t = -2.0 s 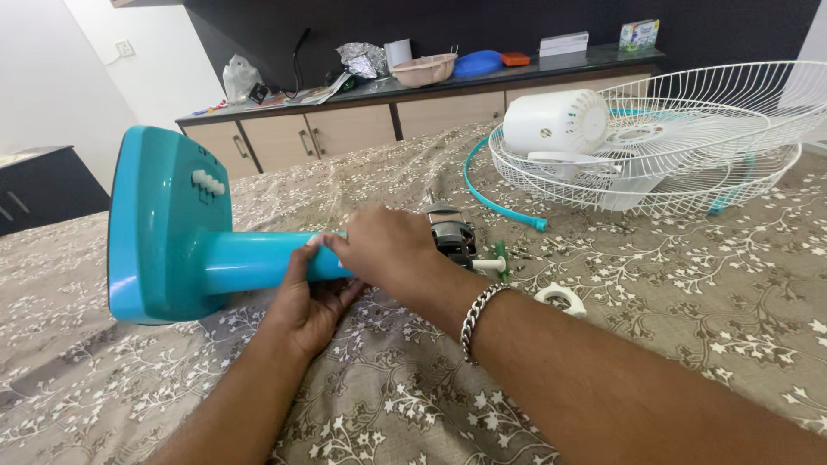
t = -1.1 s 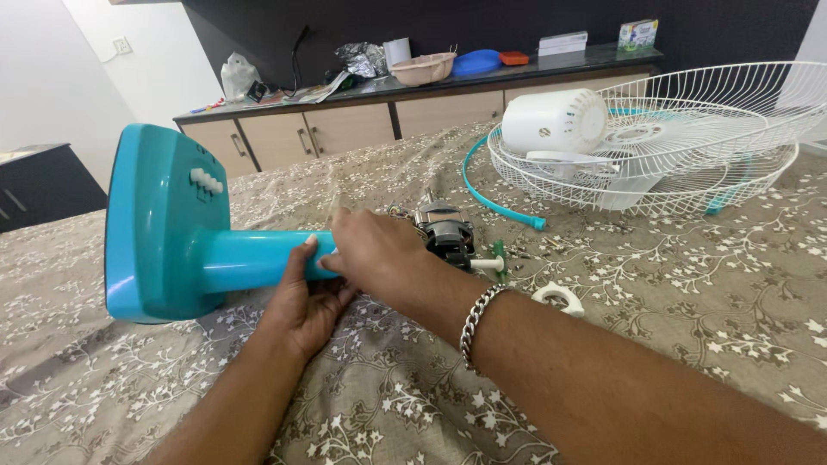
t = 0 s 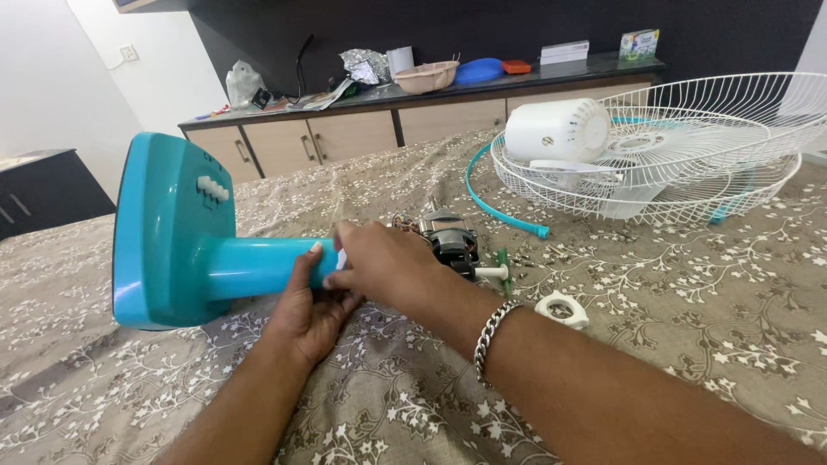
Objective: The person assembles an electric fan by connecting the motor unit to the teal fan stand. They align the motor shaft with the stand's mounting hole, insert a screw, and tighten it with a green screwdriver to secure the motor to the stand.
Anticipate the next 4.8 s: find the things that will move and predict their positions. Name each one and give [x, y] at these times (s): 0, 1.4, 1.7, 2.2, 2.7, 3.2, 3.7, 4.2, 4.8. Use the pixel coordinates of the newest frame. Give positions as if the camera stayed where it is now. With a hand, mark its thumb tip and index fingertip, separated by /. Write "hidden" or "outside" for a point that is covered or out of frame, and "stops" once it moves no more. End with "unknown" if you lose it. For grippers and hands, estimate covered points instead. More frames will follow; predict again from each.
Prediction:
metal screw: hidden hidden hidden hidden [505, 187] [381, 215] [343, 278] [346, 267] [354, 267]
right hand: [332, 286]/[349, 249] [484, 186]/[504, 198] [524, 247]/[530, 241] [550, 248]/[575, 252] [506, 191]/[509, 201] [385, 218]/[368, 221] [353, 265]/[359, 303] [355, 269]/[339, 293] [363, 264]/[370, 299]

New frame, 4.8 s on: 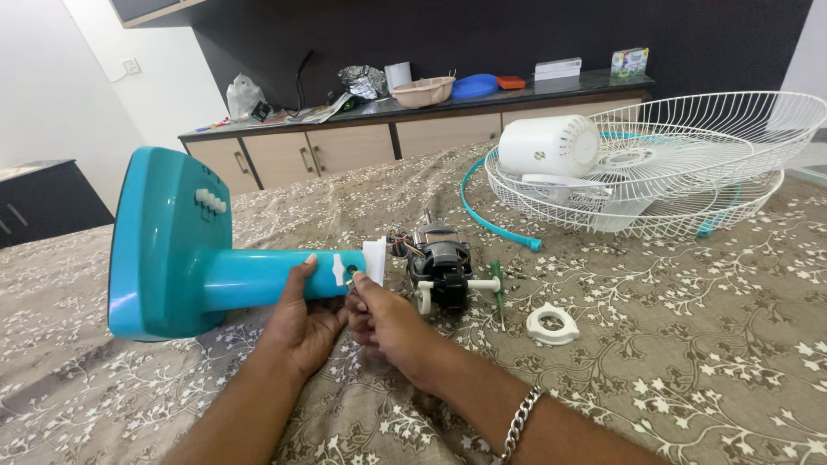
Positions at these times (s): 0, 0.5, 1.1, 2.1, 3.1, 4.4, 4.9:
right hand: [358, 278]/[365, 313] [354, 301]/[355, 314] [343, 291]/[340, 319] [361, 296]/[344, 300] [344, 307]/[349, 326] [375, 283]/[362, 309] [345, 305]/[346, 306]

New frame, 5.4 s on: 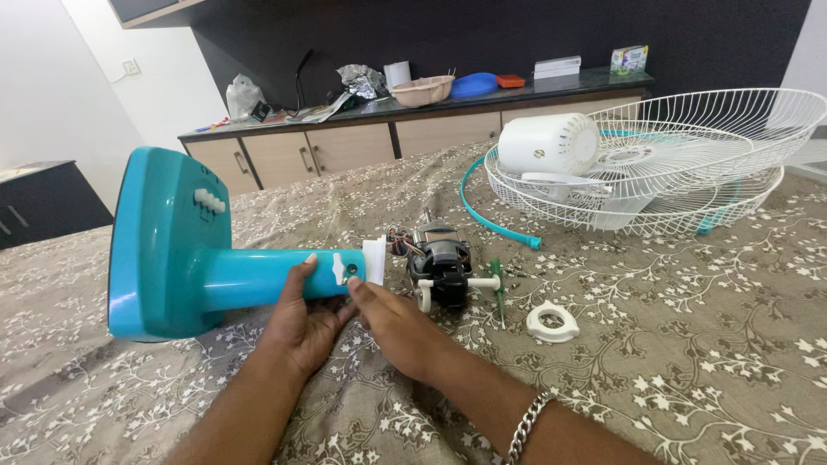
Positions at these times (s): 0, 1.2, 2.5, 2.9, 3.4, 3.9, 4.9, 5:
metal screw: [351, 278] [351, 288] hidden hidden [344, 302] [343, 314] [359, 336] [351, 335]
right hand: [354, 282]/[342, 302] [344, 298]/[358, 309] [365, 339]/[349, 324] [377, 343]/[355, 340] [361, 307]/[355, 306] [357, 324]/[354, 320] [369, 329]/[366, 322] [365, 331]/[364, 322]

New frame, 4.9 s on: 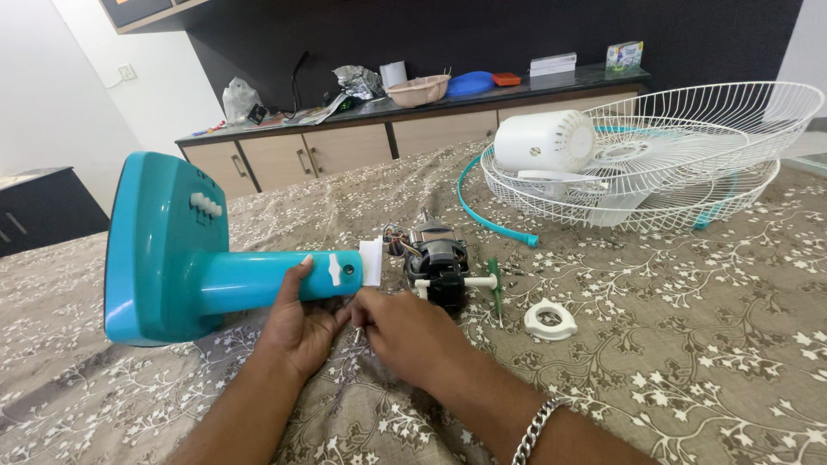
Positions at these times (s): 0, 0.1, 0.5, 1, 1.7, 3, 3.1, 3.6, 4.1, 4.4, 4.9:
metal screw: [358, 335] [351, 333] [338, 328] [334, 325] [339, 299] [334, 318] [335, 318] [342, 315] [346, 310] [349, 301] [358, 280]
right hand: [369, 328]/[365, 320] [364, 330]/[363, 321] [352, 329]/[349, 299] [350, 334]/[349, 316] [363, 308]/[350, 291] [345, 318]/[339, 303] [354, 317]/[354, 311] [357, 314]/[357, 301] [363, 307]/[350, 297] [373, 304]/[350, 279] [373, 284]/[362, 268]

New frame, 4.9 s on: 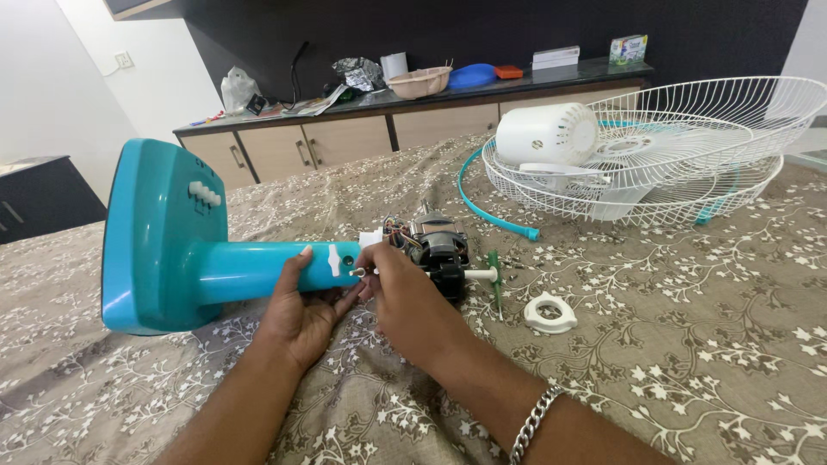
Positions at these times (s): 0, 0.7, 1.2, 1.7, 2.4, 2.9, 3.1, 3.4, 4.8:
metal screw: [358, 273] [370, 263] [370, 260] [354, 266] [341, 297] [361, 278] [356, 278] [360, 286] [356, 299]
right hand: [374, 276]/[362, 260] [380, 273]/[374, 246] [378, 268]/[372, 259] [374, 268]/[363, 262] [354, 313]/[357, 294] [365, 287]/[357, 274] [363, 285]/[364, 264] [363, 292]/[350, 268] [362, 308]/[364, 284]

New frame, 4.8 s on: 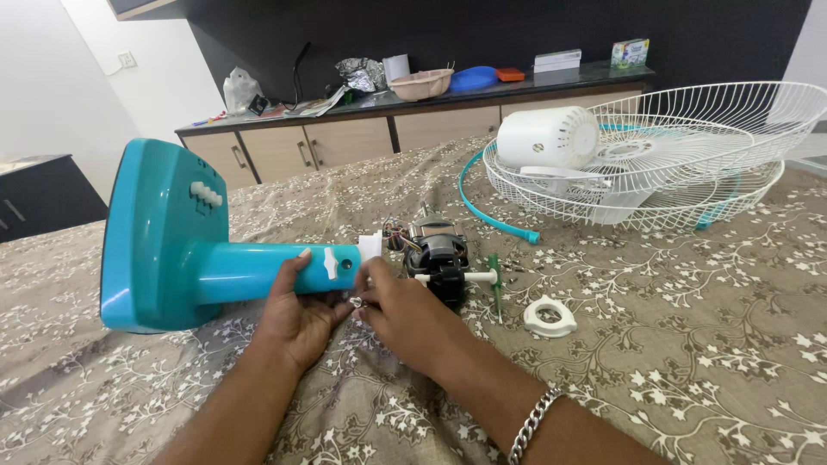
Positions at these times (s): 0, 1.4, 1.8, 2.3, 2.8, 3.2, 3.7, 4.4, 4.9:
metal screw: [355, 301] [358, 307] [333, 305] [348, 312] [339, 353] [339, 359] [334, 319] [355, 319] [342, 281]
right hand: [361, 310]/[364, 286] [353, 324]/[340, 285] [341, 322]/[342, 312] [346, 321]/[364, 321] [351, 341]/[349, 342] [337, 374]/[345, 345] [349, 324]/[344, 315] [360, 332]/[376, 339] [354, 294]/[344, 279]

